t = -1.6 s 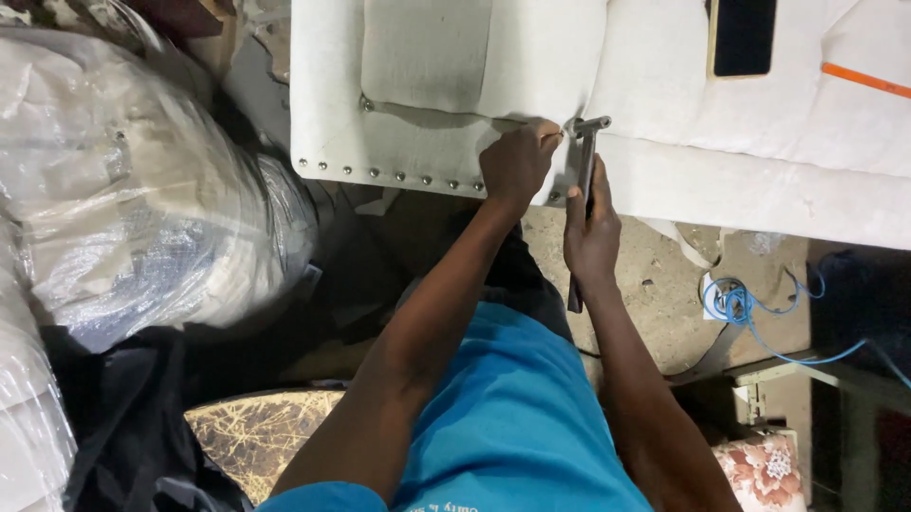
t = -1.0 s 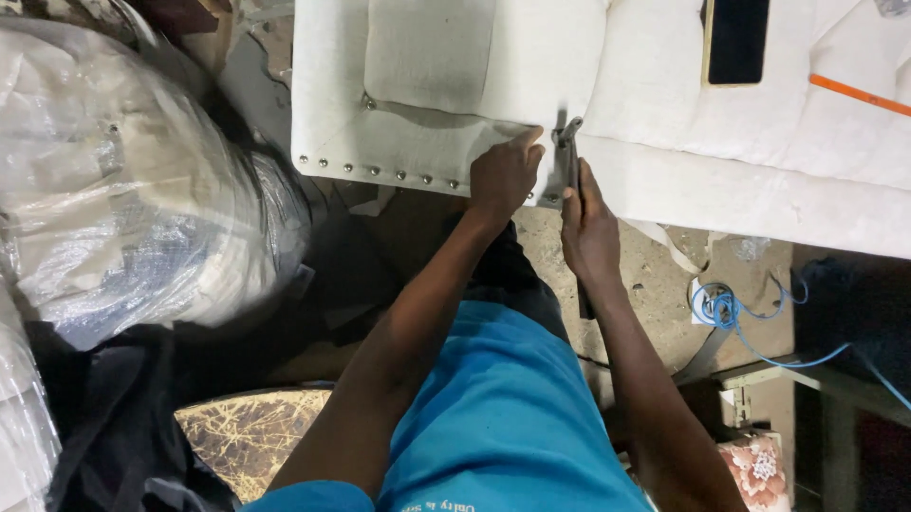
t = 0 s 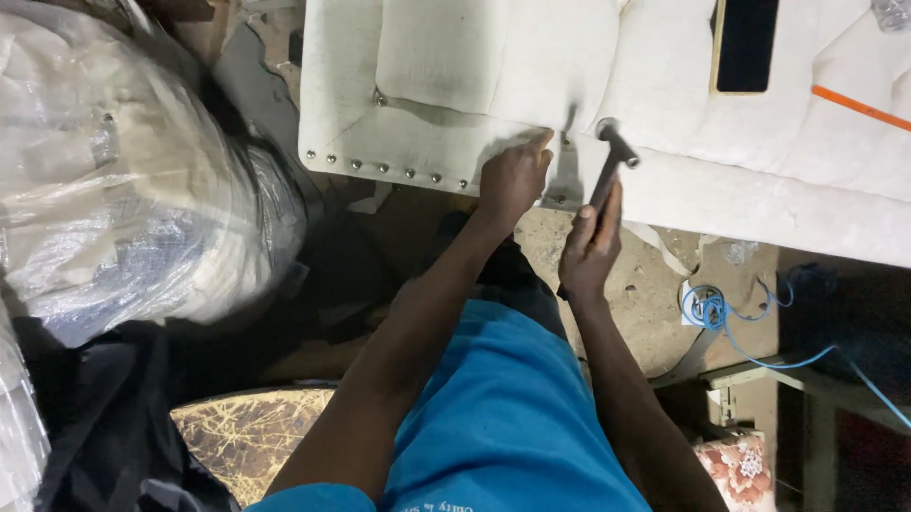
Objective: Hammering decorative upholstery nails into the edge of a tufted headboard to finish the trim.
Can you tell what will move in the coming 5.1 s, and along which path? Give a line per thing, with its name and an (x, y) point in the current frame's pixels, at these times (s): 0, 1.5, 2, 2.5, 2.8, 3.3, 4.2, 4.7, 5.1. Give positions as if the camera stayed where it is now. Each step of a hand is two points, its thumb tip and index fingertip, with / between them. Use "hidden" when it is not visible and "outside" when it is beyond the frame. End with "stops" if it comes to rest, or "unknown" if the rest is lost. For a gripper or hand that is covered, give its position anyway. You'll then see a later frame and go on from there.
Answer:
metal tack hammer: (602, 188) hidden hidden hidden (462, 43) (543, 192) (582, 187) (579, 145) (576, 142)
silver dome upholstery nail: hidden hidden hidden hidden hidden (510, 180) (545, 167) (542, 131) (536, 128)

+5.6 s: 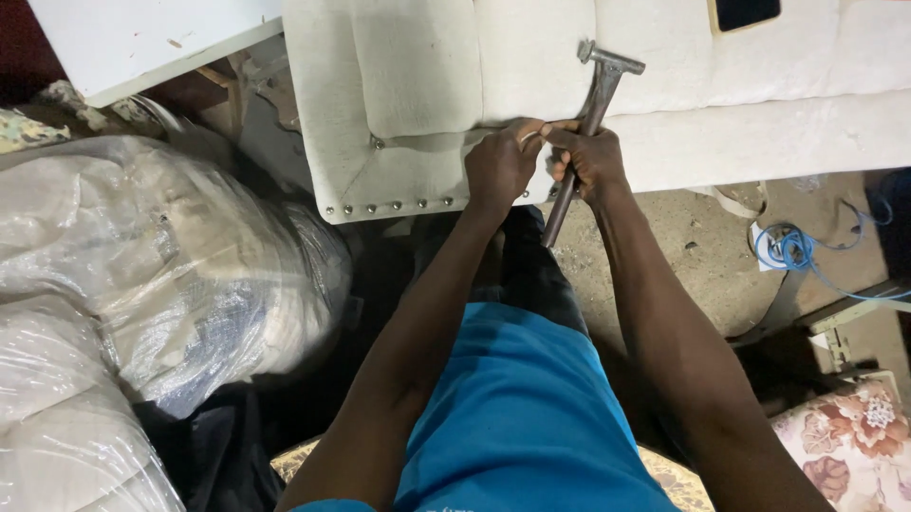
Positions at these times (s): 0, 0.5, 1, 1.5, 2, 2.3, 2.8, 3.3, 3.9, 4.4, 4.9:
metal tack hammer: (588, 131) (573, 176) (576, 184) (573, 185) (602, 184) (615, 174) (599, 169) (567, 176) (590, 184) (585, 182) (562, 179)
left hand: (543, 139)/(536, 139) (542, 136)/(540, 132) (543, 136)/(540, 131) (545, 137)/(536, 136) (538, 141)/(536, 131) (530, 144)/(528, 130) (534, 139)/(524, 144) (534, 148)/(532, 138) (522, 151)/(520, 141) (519, 149)/(517, 130) (516, 151)/(519, 128)
right hand: (546, 134)/(551, 133) (570, 182)/(589, 142) (568, 188)/(590, 147) (574, 186)/(595, 149) (598, 180)/(620, 144) (618, 181)/(638, 145) (582, 192)/(611, 156) (564, 186)/(580, 153) (584, 199)/(607, 165) (580, 197)/(591, 170) (557, 185)/(578, 159)

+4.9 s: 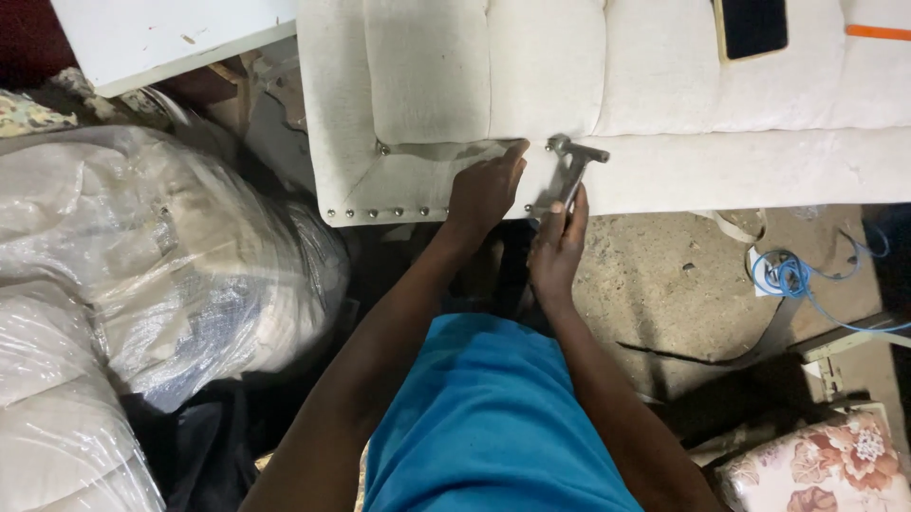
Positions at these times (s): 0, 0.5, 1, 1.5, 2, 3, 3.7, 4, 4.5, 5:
metal tack hammer: (567, 193) (573, 196) (588, 228) (550, 233) (489, 223) (459, 233) (446, 251) (457, 195) (429, 147) (434, 145)
silver dome upholstery nail: hidden hidden hidden hidden (454, 223) (412, 242) (388, 259) (400, 204) (370, 154) (375, 151)
left hand: (523, 163)/(527, 140) (524, 164)/(527, 141) (516, 162)/(528, 151) (518, 193)/(526, 186) (460, 185)/(475, 173) (429, 204)/(441, 183) (421, 211)/(434, 195) (392, 208)/(414, 195) (375, 185)/(381, 173) (389, 156)/(397, 145)
right hand: (562, 199)/(584, 175) (558, 205)/(583, 178) (556, 209)/(559, 206) (521, 230)/(523, 227) (452, 224)/(455, 226) (433, 227)/(435, 232) (416, 247)/(429, 256) (429, 185)/(443, 205) (398, 140)/(412, 156) (403, 140)/(415, 156)

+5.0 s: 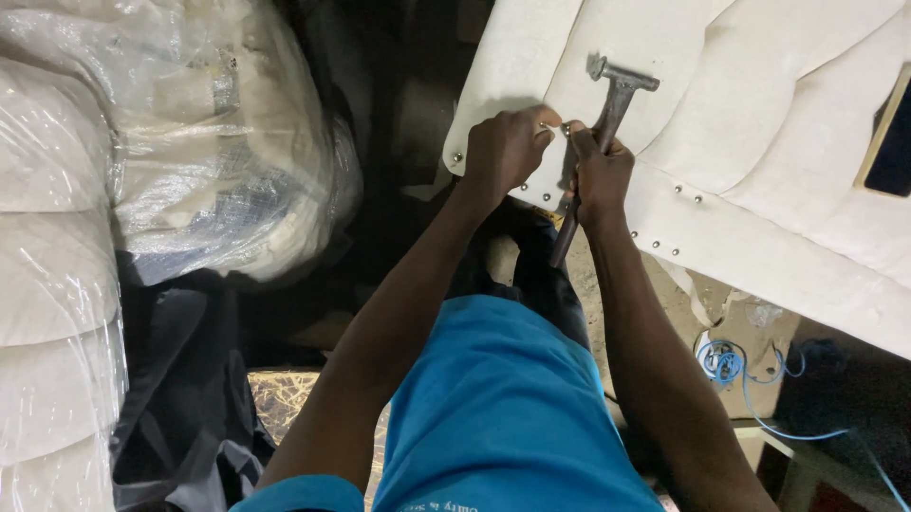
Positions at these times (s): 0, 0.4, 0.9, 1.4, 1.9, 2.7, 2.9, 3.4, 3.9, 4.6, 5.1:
metal tack hammer: (599, 145) (594, 146) (604, 185) (591, 194) (620, 190) (613, 218) (601, 224) (595, 235) (630, 184) (620, 155) (627, 167)
silver dome upholstery nail: hidden hidden hidden hidden hidden hidden hidden (564, 216) (602, 164) (581, 140) (583, 147)
left hand: (550, 135)/(557, 127) (555, 136)/(554, 136) (563, 135)/(559, 138) (561, 136)/(558, 135) (539, 146)/(540, 128) (552, 177)/(557, 159) (566, 183)/(574, 165) (575, 181)/(583, 157) (539, 154)/(549, 143) (585, 149)/(562, 155) (589, 152)/(557, 157)
right hand: (571, 125)/(572, 146) (565, 123)/(565, 142) (599, 193)/(625, 155) (584, 205)/(613, 164) (593, 217)/(636, 182) (572, 210)/(577, 207) (558, 216)/(569, 212) (562, 226)/(569, 223) (604, 165)/(598, 168) (587, 143)/(586, 151) (617, 159)/(620, 146)

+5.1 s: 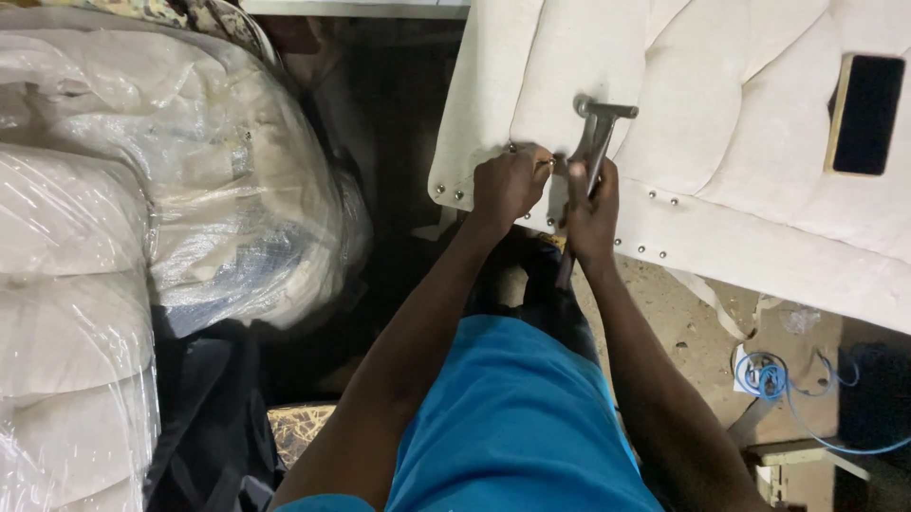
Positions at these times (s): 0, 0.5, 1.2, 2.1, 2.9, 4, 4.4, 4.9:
metal tack hammer: (588, 174) (585, 205) (565, 222) (574, 213) (607, 249) (606, 177) stops
silver dome upholstery nail: hidden hidden hidden hidden (581, 233) (574, 163) stops
left hand: (556, 166)/(530, 175) (551, 167)/(537, 169) (525, 174)/(529, 164) (534, 192)/(533, 176) (569, 208)/(584, 190) (551, 169)/(554, 163) (562, 169)/(553, 171) (566, 172)/(555, 177)
right hand: (576, 167)/(580, 156) (566, 220)/(586, 184) (562, 222)/(583, 189) (564, 215)/(580, 186) (582, 233)/(581, 224) (578, 167)/(578, 172) stops

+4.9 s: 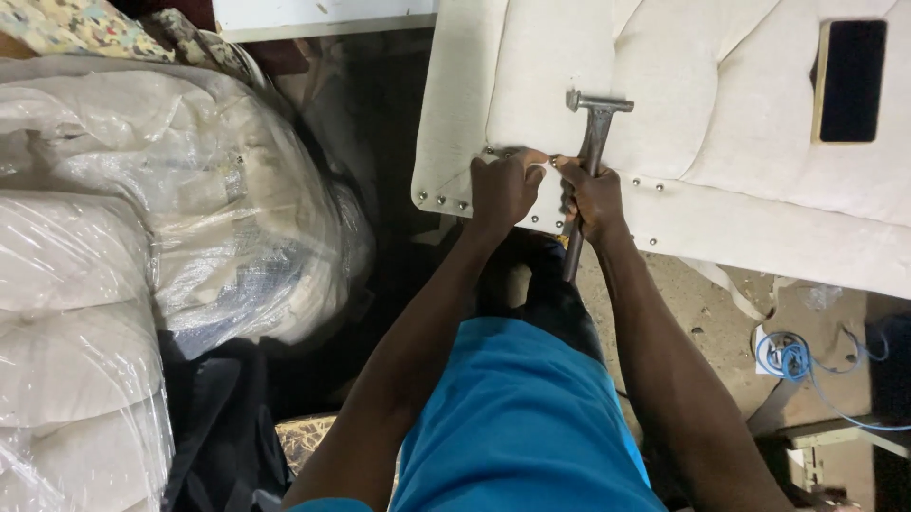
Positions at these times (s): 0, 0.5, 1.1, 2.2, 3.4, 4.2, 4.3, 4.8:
metal tack hammer: (587, 171) (585, 169) (588, 181) (590, 214) (593, 241) (612, 173) (612, 173) (608, 165)
left hand: (544, 167)/(535, 173) (538, 168)/(543, 161) (549, 163)/(540, 168) (537, 183)/(530, 171) (571, 213)/(579, 205) (557, 170)/(549, 169) (556, 169)/(548, 169) (556, 167)/(554, 164)
right hand: (558, 161)/(559, 166) (556, 161)/(559, 171) (580, 178)/(588, 158) (577, 231)/(602, 193) (567, 237)/(568, 234) (584, 165)/(581, 170) (583, 166)/(579, 169) (576, 162)/(575, 167)

